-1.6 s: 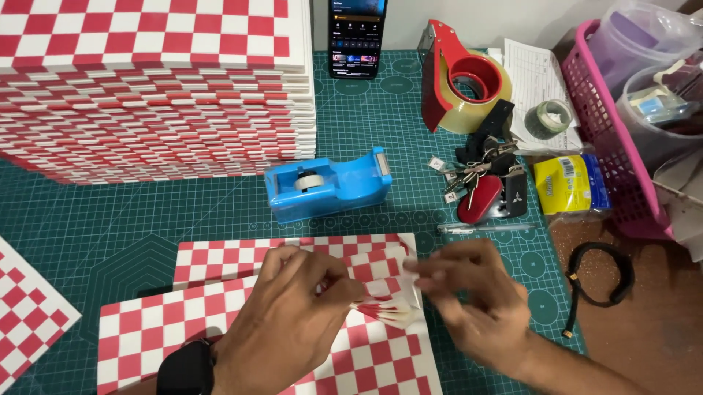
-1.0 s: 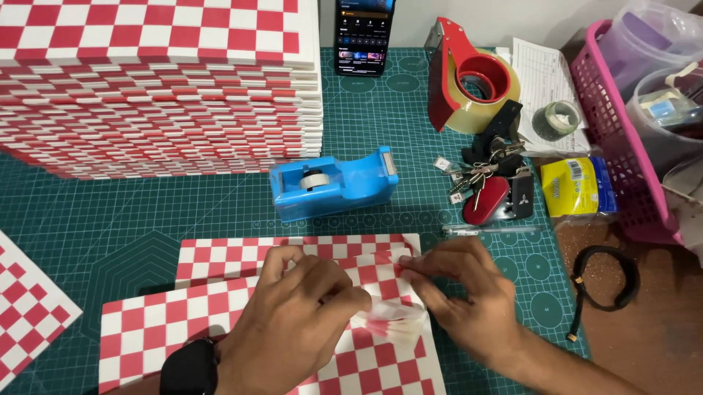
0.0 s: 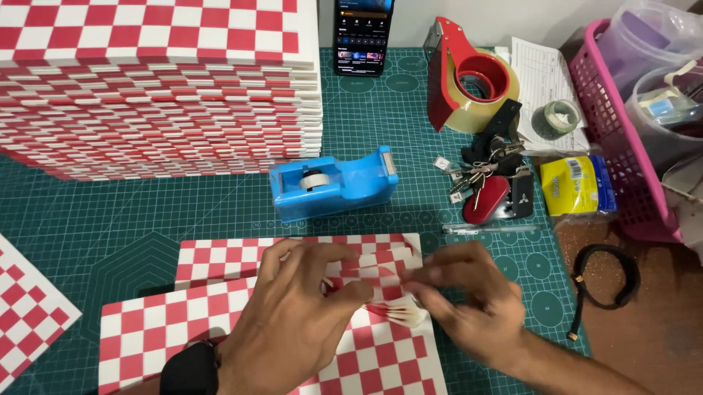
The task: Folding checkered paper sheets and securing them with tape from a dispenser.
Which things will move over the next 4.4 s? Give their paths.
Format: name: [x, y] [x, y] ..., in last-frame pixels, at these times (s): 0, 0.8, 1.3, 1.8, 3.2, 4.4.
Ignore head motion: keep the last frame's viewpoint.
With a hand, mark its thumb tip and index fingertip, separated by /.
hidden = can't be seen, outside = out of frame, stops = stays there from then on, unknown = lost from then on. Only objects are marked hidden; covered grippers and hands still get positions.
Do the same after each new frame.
bundle of red-and-white checkered sheets: [269, 335] [271, 335] [272, 337] [271, 340] outside outside
left hand: [351, 297]/[361, 299] [347, 294]/[357, 301] [343, 291]/[358, 308] [352, 299]/[361, 300] outside unknown
right hand: [408, 294]/[429, 279] [420, 297]/[437, 277] [406, 282]/[420, 264] [424, 332]/[441, 310] outside/[361, 373] outside

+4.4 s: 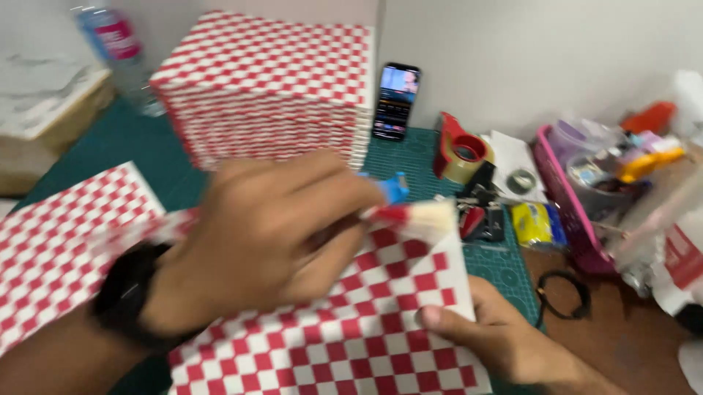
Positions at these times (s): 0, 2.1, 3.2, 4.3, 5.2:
bundle of red-and-white checkered sheets: [330, 313] [365, 282] [318, 293] [304, 253] [321, 258]
right hand: [426, 312]/[404, 302] [412, 278]/[406, 262] [415, 278]/[405, 263] [449, 294]/[431, 269] [447, 290]/[455, 261]

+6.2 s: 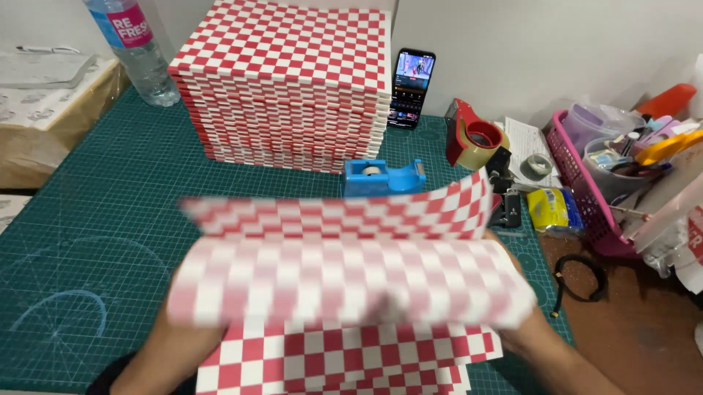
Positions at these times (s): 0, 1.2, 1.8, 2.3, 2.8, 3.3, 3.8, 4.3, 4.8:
bundle of red-and-white checkered sheets: [346, 269] [370, 245] [359, 244] [365, 242] [379, 270] [300, 138] outside [290, 38] [273, 40]
left hand: [237, 275]/[239, 253] [267, 304]/[229, 255] [253, 289]/[242, 263] [255, 309]/[251, 267] [260, 319]/[252, 276] [177, 142]/[170, 99] outside [172, 56]/[163, 41] [198, 75]/[181, 55]
right hand: outside [487, 285]/[497, 247] [485, 263]/[489, 250] [489, 265]/[499, 232] [489, 276]/[500, 243] [445, 138]/[450, 127] outside [354, 34]/[370, 34] [356, 35]/[377, 40]

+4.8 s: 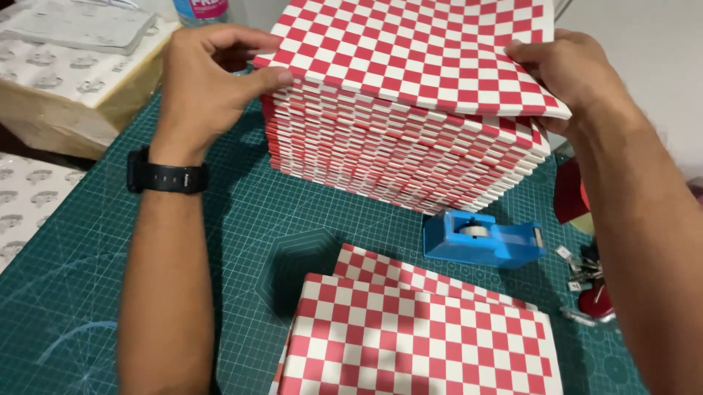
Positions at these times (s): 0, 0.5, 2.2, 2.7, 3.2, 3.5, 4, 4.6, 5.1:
bundle of red-and-white checkered sheets: [417, 49] [404, 53] [437, 104] stops
pile of red-and-white checkered sheets: [417, 346] [417, 346] [417, 346] [391, 367] [391, 368] [387, 368] [381, 363] [376, 355] [376, 357]
left hand: [290, 76]/[272, 45] [292, 72]/[275, 45] [241, 92]/[231, 56] [508, 337]/[530, 314] [508, 323]/[517, 300] [491, 319]/[504, 335] [484, 320]/[497, 330] [486, 308]/[509, 328] [491, 314]/[507, 331]
right hand: [507, 44]/[528, 52] [523, 28]/[547, 23] [566, 355]/[579, 339] [549, 346]/[558, 319] [548, 355]/[563, 334] [565, 354]/[587, 334] [565, 353]/[592, 339] [544, 342]/[569, 318] [542, 340]/[566, 320]

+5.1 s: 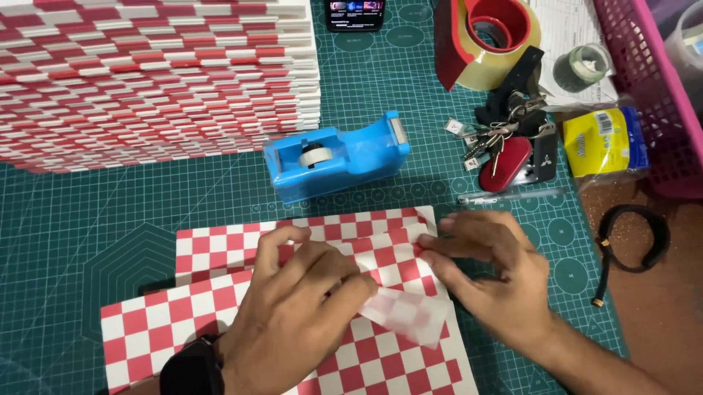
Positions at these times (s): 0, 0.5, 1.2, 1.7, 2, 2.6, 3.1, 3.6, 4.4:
left hand: [345, 269]/[363, 285] [345, 273]/[360, 290] [346, 272]/[364, 288] [335, 274]/[357, 290] [342, 285]/[362, 287] [340, 292]/[360, 293] [332, 275]/[363, 292] [349, 277]/[366, 289] [351, 277]/[363, 285]
right hand: [429, 260]/[449, 229] [426, 263]/[442, 235] [447, 269]/[454, 248] [434, 260]/[443, 232] [439, 286]/[445, 265] [421, 265]/[443, 237] [426, 261]/[443, 240] [424, 264]/[439, 243] [433, 276]/[457, 261]

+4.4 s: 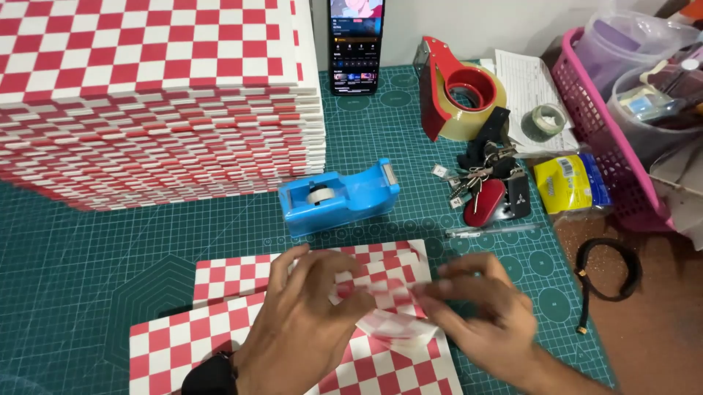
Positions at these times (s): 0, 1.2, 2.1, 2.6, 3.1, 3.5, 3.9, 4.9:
left hand: [351, 300]/[361, 306] [334, 299]/[361, 304] [341, 301]/[363, 308] [341, 303]/[362, 308] [344, 299]/[360, 309] [332, 299]/[357, 315] [350, 307]/[365, 303] [341, 299]/[358, 311]
right hand: [423, 299]/[442, 284] [427, 283]/[442, 252] [437, 294]/[452, 274] [430, 300]/[444, 278] [425, 300]/[441, 279] [415, 287]/[423, 270] [417, 287]/[423, 262] [435, 288]/[440, 270]

